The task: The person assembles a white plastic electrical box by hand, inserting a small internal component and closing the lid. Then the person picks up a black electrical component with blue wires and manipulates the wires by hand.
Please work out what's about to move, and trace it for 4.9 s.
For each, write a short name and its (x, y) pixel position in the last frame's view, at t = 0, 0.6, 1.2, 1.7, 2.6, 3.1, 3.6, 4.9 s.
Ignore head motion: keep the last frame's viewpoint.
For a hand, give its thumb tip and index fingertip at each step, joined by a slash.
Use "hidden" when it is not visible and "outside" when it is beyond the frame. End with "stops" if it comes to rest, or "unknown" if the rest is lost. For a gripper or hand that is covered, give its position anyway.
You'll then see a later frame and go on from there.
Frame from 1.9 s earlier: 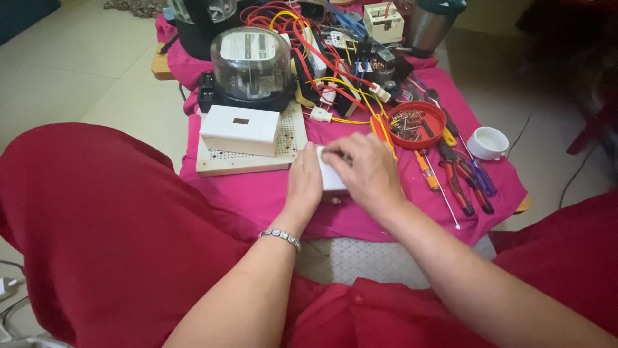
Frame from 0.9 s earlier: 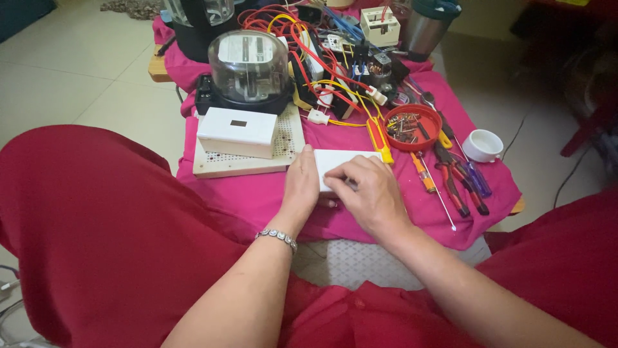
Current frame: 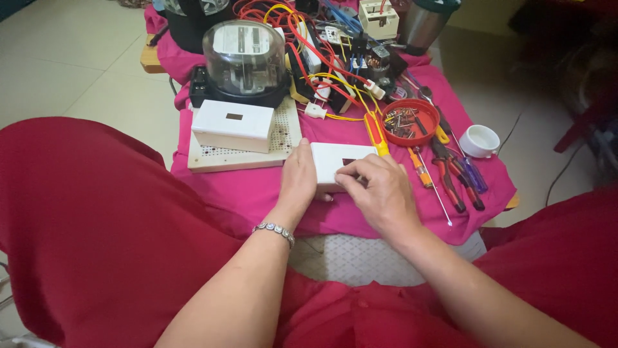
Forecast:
right hand: (337, 179)/(340, 176) (323, 185)/(325, 182) (326, 176)/(325, 173) (327, 177)/(327, 171) (328, 177)/(329, 173) stops

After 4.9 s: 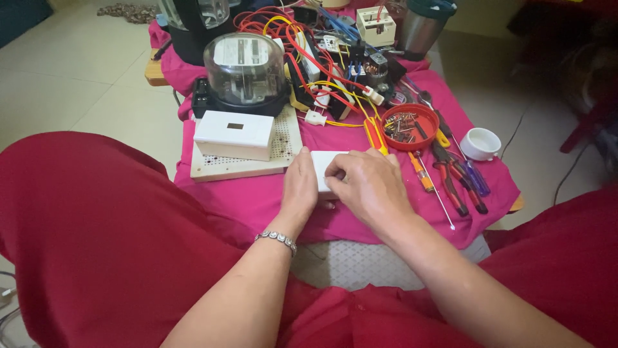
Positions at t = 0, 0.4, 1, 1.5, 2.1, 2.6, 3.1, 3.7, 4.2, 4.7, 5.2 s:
left hand: (306, 145)/(315, 154) (306, 145)/(314, 154) (305, 145)/(314, 154) (305, 146)/(316, 156) (306, 147)/(316, 158) (306, 145)/(315, 156) (297, 147)/(314, 159) (320, 140)/(324, 154) (326, 145)/(329, 158) (318, 142)/(322, 155) (318, 142)/(323, 155)
right hand: (329, 180)/(332, 181) (324, 182)/(329, 183) (330, 180)/(335, 183) (323, 185)/(325, 185) (322, 171)/(324, 171) (328, 191)/(329, 188) (329, 161)/(331, 159) (375, 158)/(374, 155) (344, 154)/(341, 149) (373, 170)/(370, 166) (375, 178)/(369, 172)

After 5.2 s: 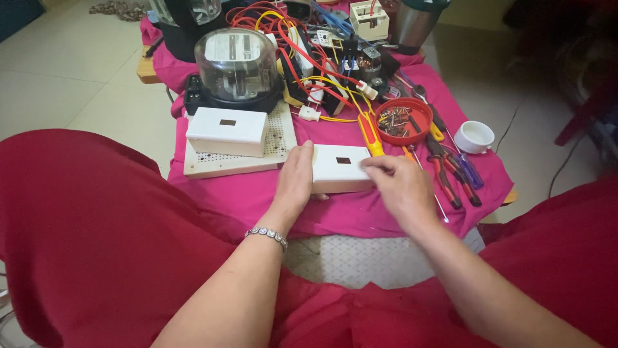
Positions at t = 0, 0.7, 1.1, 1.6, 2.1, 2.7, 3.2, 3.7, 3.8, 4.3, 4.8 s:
left hand: (312, 139)/(317, 151) (309, 142)/(313, 155) (312, 139)/(318, 155) (312, 138)/(319, 154) (317, 138)/(322, 154) (315, 138)/(319, 153) (307, 132)/(312, 150) (312, 140)/(328, 159) stops
right hand: (370, 174)/(363, 168) (379, 179)/(371, 173) (371, 181)/(370, 176) (372, 184)/(370, 178) (337, 180)/(332, 176) (336, 178)/(334, 175) (378, 165)/(376, 158) (350, 162)/(347, 155) (371, 158)/(370, 152) (332, 167)/(328, 161) (325, 166)/(322, 160)

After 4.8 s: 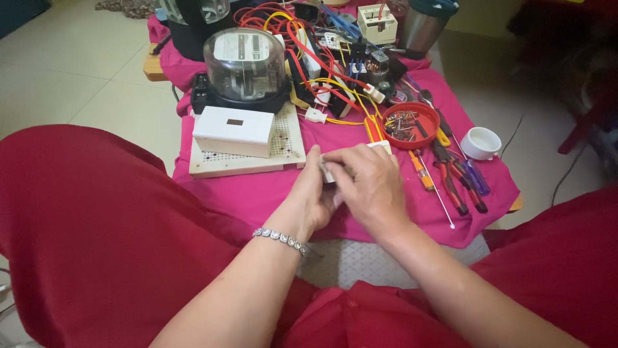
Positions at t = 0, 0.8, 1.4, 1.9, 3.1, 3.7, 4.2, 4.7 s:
white plastic electrical box: (351, 161) (351, 149) (353, 157) (356, 161) stops
small grey cleaning wad: hidden (376, 155) (392, 143) (365, 133) (382, 129) (377, 147) (356, 142) (369, 136)
left hand: (314, 143)/(334, 161) (368, 159)/(325, 140) (354, 157)/(337, 125) (364, 164)/(346, 132) (360, 166)/(343, 137) (362, 169)/(349, 134) stops
right hand: (328, 166)/(325, 161) (378, 158)/(377, 150) (396, 146)/(395, 135) (369, 135)/(370, 133) (388, 132)/(388, 130) (386, 146)/(384, 142) (363, 141)/(363, 140) (375, 137)/(375, 133)

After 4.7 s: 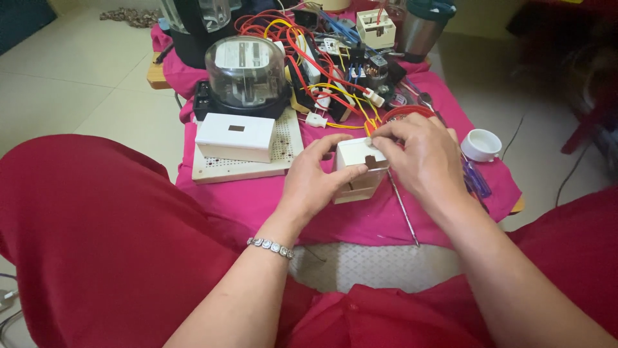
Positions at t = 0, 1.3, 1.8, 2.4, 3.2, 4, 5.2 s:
small grey cleaning wad: (370, 141) (374, 140) (378, 146) (374, 141) (371, 141) (339, 145) (352, 145)
right hand: (376, 142)/(376, 139) (380, 142)/(379, 131) (388, 147)/(379, 141) (378, 149)/(379, 142) (377, 143)/(375, 142) (346, 144)/(347, 141) (359, 146)/(359, 144)

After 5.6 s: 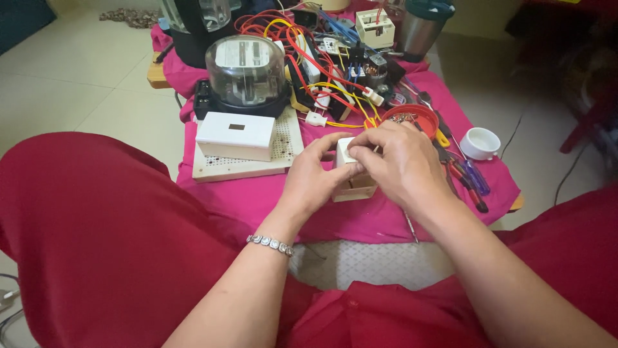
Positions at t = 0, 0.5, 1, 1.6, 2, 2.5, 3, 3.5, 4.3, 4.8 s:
small grey cleaning wad: (349, 151) (348, 161) (348, 161) (376, 141) (350, 148) (353, 149) (377, 145) (341, 143) (339, 143) (396, 147)
right hand: (355, 153)/(357, 154) (356, 159)/(356, 161) (355, 162)/(354, 162) (381, 144)/(381, 141) (356, 149)/(356, 151) (358, 150)/(358, 150) (386, 144)/(385, 144) (348, 140)/(347, 140) (344, 140)/(346, 141) (404, 150)/(401, 145)

